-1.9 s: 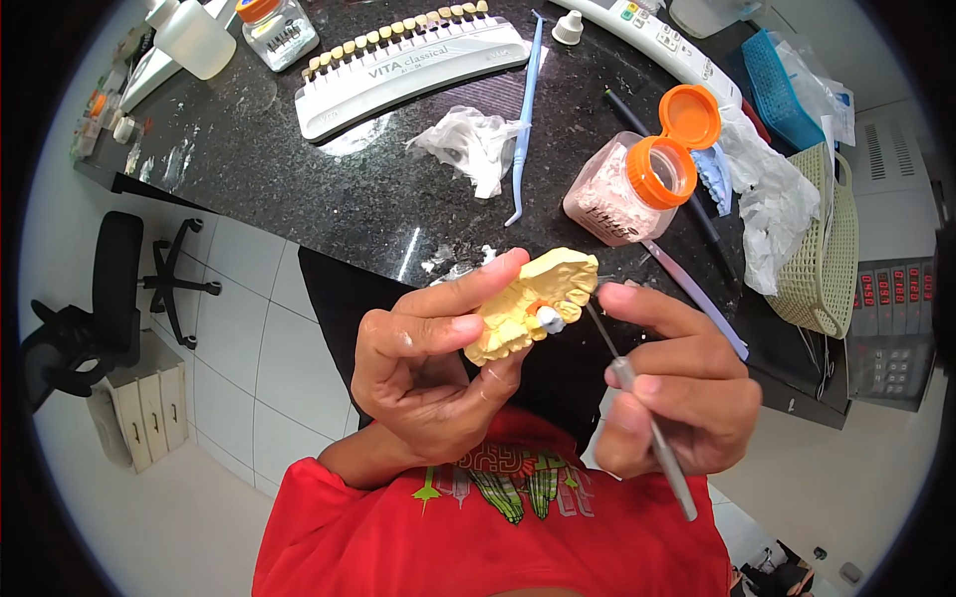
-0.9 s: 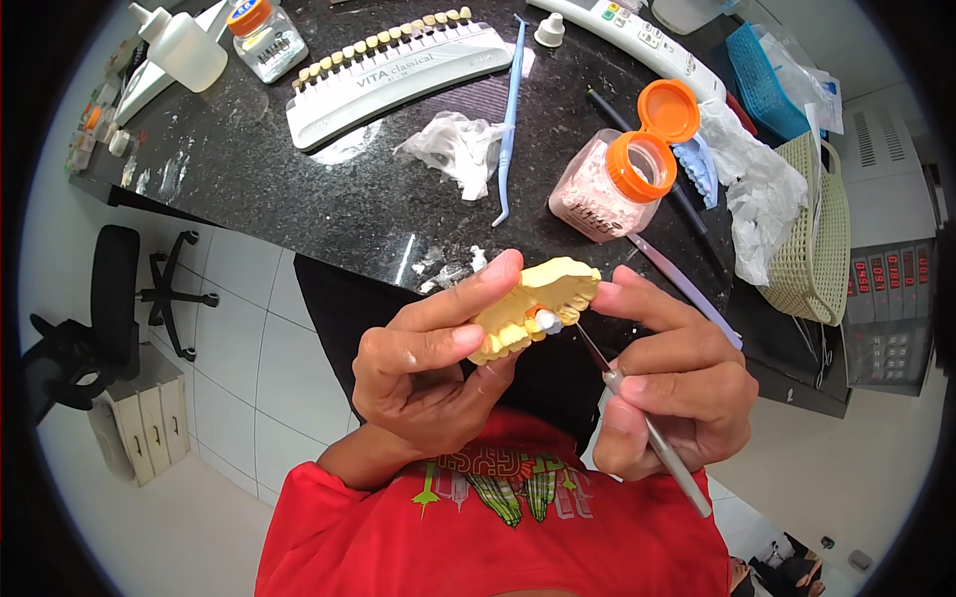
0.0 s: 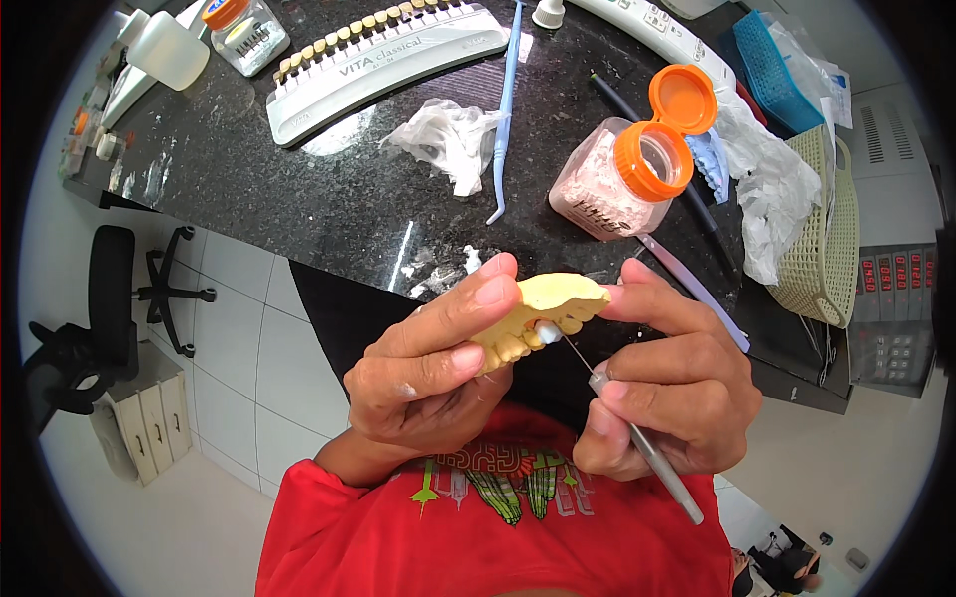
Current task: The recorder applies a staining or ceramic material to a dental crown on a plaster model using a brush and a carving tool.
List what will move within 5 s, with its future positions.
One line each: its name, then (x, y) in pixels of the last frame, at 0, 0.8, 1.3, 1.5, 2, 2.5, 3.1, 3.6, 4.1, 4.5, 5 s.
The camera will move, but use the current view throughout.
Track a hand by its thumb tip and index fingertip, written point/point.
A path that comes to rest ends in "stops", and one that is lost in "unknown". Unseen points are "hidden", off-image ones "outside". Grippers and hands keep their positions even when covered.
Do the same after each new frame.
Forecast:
yellow plaster dental model with crown: (544, 312) (567, 302) (567, 302) (571, 303) (577, 304) (579, 305) (569, 307) (539, 316) (535, 297) (536, 290) (544, 292)
silver carving knife: (632, 428) (644, 420) (637, 418) (643, 420) (639, 418) (638, 417) (722, 438) (719, 437) (582, 441) (562, 451) (630, 428)
left hand: (523, 357)/(472, 351) (536, 339)/(500, 346) (536, 342)/(497, 341) (532, 345)/(497, 345) (525, 348)/(490, 355) (527, 348)/(488, 359) (546, 353)/(504, 346) (539, 374)/(468, 310) (528, 354)/(460, 302) (524, 331)/(461, 291) (538, 348)/(466, 313)
right hand: (591, 394)/(621, 382) (605, 392)/(630, 376) (600, 388)/(627, 374) (606, 392)/(629, 380) (610, 391)/(629, 380) (605, 392)/(627, 379) (787, 477)/(726, 411) (729, 504)/(738, 390) (556, 421)/(567, 440) (554, 443)/(555, 457) (589, 398)/(622, 393)

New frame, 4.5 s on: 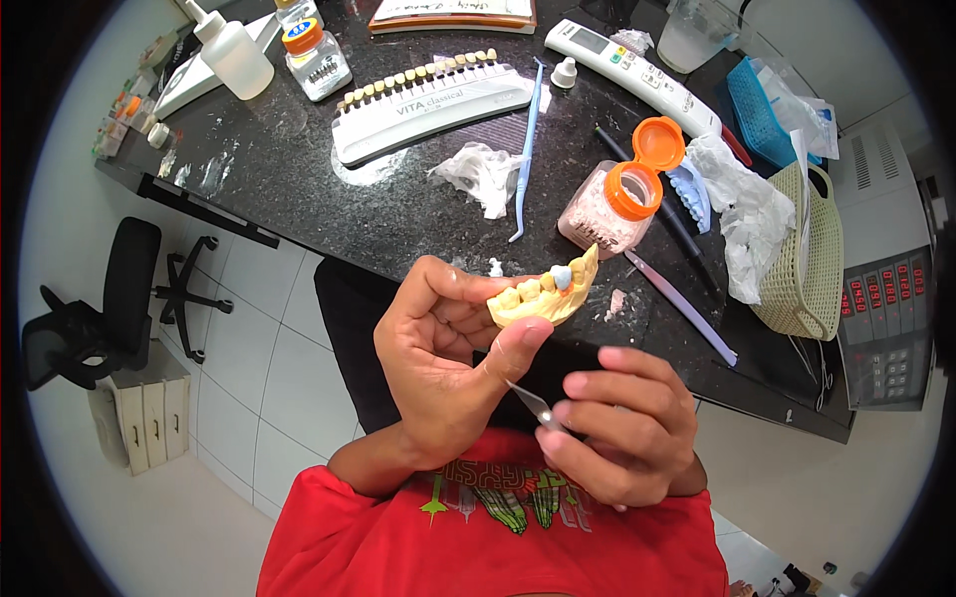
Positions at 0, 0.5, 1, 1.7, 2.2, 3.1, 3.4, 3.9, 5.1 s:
yellow plaster dental model with crown: (547, 296) (553, 296) (553, 294) (564, 292) (573, 300) (576, 305) stops
silver carving knife: (565, 437) (624, 408) (595, 433) (628, 431) (668, 408) (649, 405) (648, 405) (648, 406) (664, 402)
left hand: (536, 329)/(485, 295) (547, 344)/(489, 309) (551, 341)/(493, 303) (557, 343)/(508, 305) (564, 347)/(525, 314) unknown
right hand: (558, 433)/(559, 438) (589, 385)/(616, 375) (566, 434)/(586, 423) (573, 441)/(624, 417) (624, 397)/(669, 382) (615, 387)/(639, 368) (614, 386)/(638, 367) (613, 387)/(638, 370) (631, 383)/(660, 368)

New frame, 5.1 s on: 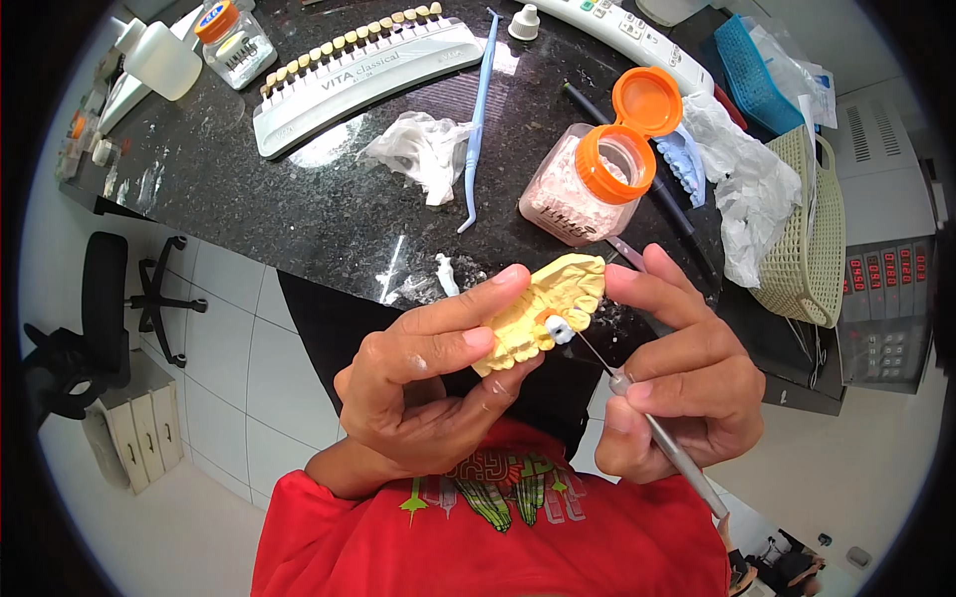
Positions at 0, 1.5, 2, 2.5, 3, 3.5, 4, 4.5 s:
yellow plaster dental model with crown: (541, 312) (541, 346) (540, 339) (540, 338) (541, 335) (552, 340) (553, 334) (558, 334)
silver carving knife: (650, 422) (643, 439) (620, 417) (622, 415) (637, 427) (629, 418) (625, 414) (627, 408)
left hand: (532, 366)/(484, 325) (532, 410)/(474, 353) (530, 397)/(463, 345) (534, 399)/(468, 348) (530, 393)/(470, 341) (548, 407)/(479, 352) (555, 402)/(484, 354) (563, 405)/(491, 355)
right hand: (611, 398)/(645, 385) (582, 443)/(654, 427) (576, 401)/(623, 392) (577, 396)/(621, 391) (583, 415)/(636, 399) (579, 410)/(635, 395) (573, 397)/(621, 391) (575, 408)/(623, 392)

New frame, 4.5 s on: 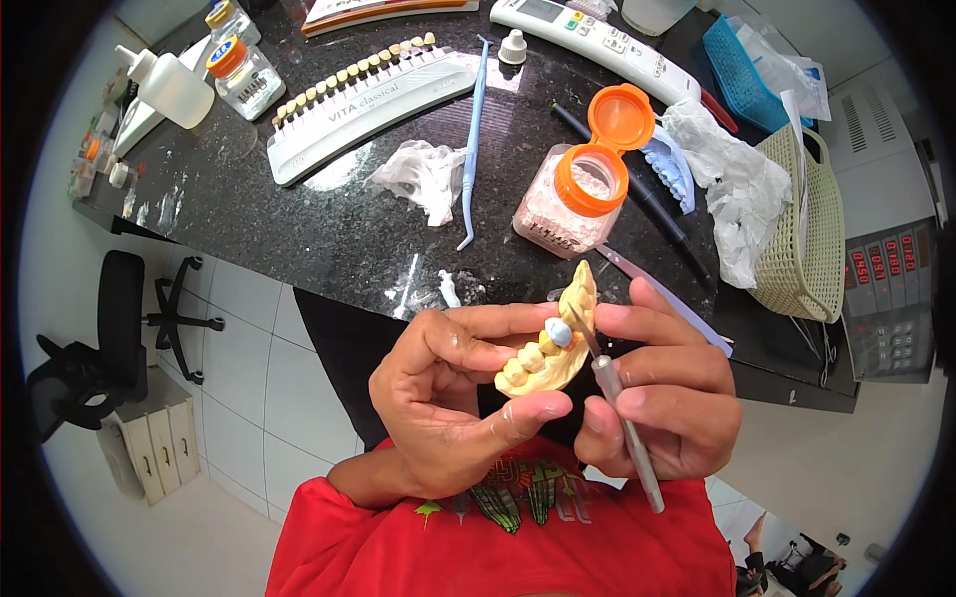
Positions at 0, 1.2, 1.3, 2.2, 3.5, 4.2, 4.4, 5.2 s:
yellow plaster dental model with crown: (554, 340) (552, 340) (553, 340) (538, 349) (423, 315) (429, 332) (431, 334) (342, 296)
silver carving knife: (620, 407) (620, 414) (629, 412) (797, 370) (673, 212) stops
black-handled brush: (636, 187) (636, 187) (636, 187) (636, 187) (629, 194) outside outside (488, 328)
left hand: (562, 407)/(493, 361) (555, 406)/(492, 359) (556, 407)/(492, 359) (524, 404)/(469, 348) (400, 359)/(370, 294) (408, 380)/(384, 313) (416, 385)/(390, 315) (313, 328)/(315, 284)
right hand: (570, 409)/(614, 392) (579, 400)/(620, 385) (584, 401)/(627, 387) (777, 383)/(790, 337) (677, 244)/(672, 209) outside outside (500, 293)/(507, 276)

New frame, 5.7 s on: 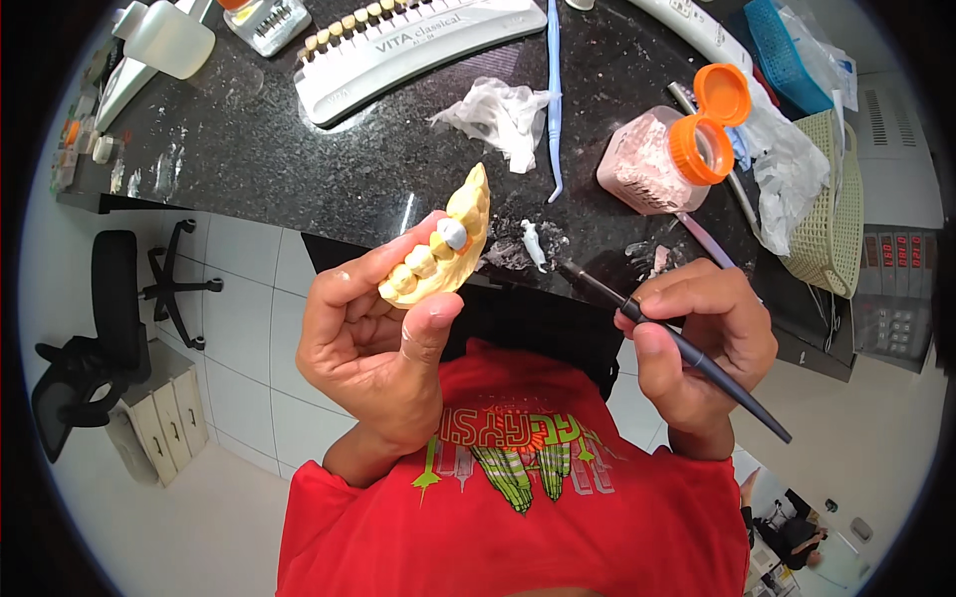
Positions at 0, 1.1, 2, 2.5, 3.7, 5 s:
yellow plaster dental model with crown: (444, 246) (468, 259) (499, 255) stops
black-handled brush: (672, 340) (647, 314) (608, 316) (608, 318) (607, 319) (616, 312)
left hand: (450, 302)/(390, 245) (496, 330)/(407, 265) (497, 311)/(466, 280) stops
right hand: (631, 329)/(648, 300) (628, 332)/(650, 312) (606, 370)/(642, 340) (598, 372)/(629, 339) (606, 366)/(629, 339) (619, 362)/(639, 330)

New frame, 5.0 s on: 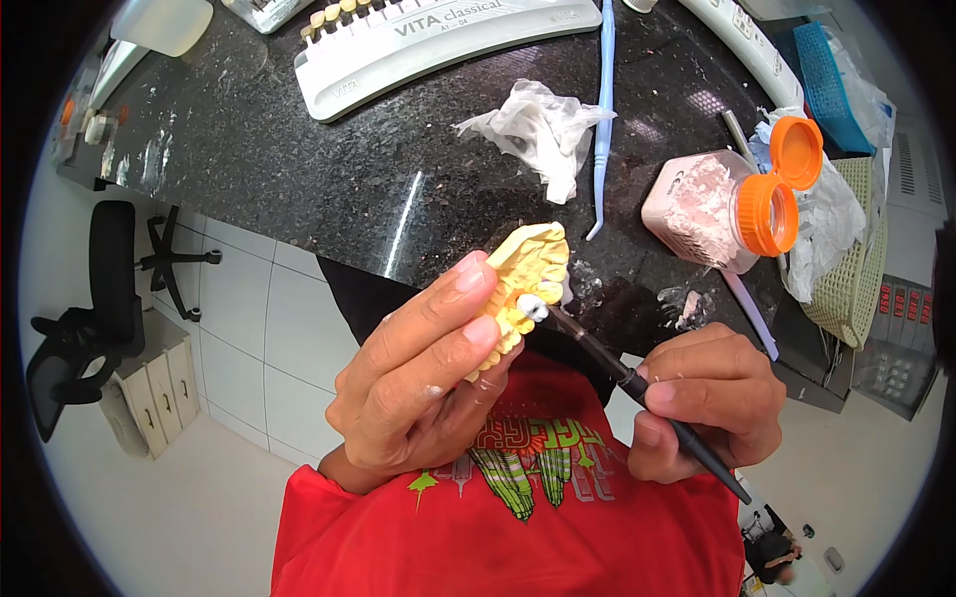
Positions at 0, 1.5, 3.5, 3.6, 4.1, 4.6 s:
yellow plaster dental model with crown: (521, 290) (505, 301) (464, 295) (465, 294) (476, 300) (490, 304)
black-handled brush: (651, 400) (646, 408) (690, 386) (690, 386) (689, 393) (662, 385)
left hand: (513, 342)/(484, 322) (527, 357)/(468, 306) (439, 370)/(388, 295) (439, 370)/(388, 295) (445, 367)/(407, 268) (474, 364)/(431, 282)
right hand: (633, 410)/(661, 388) (616, 424)/(657, 414) (643, 365)/(670, 350) (643, 364)/(670, 349) (644, 378)/(675, 356) (640, 410)/(686, 376)

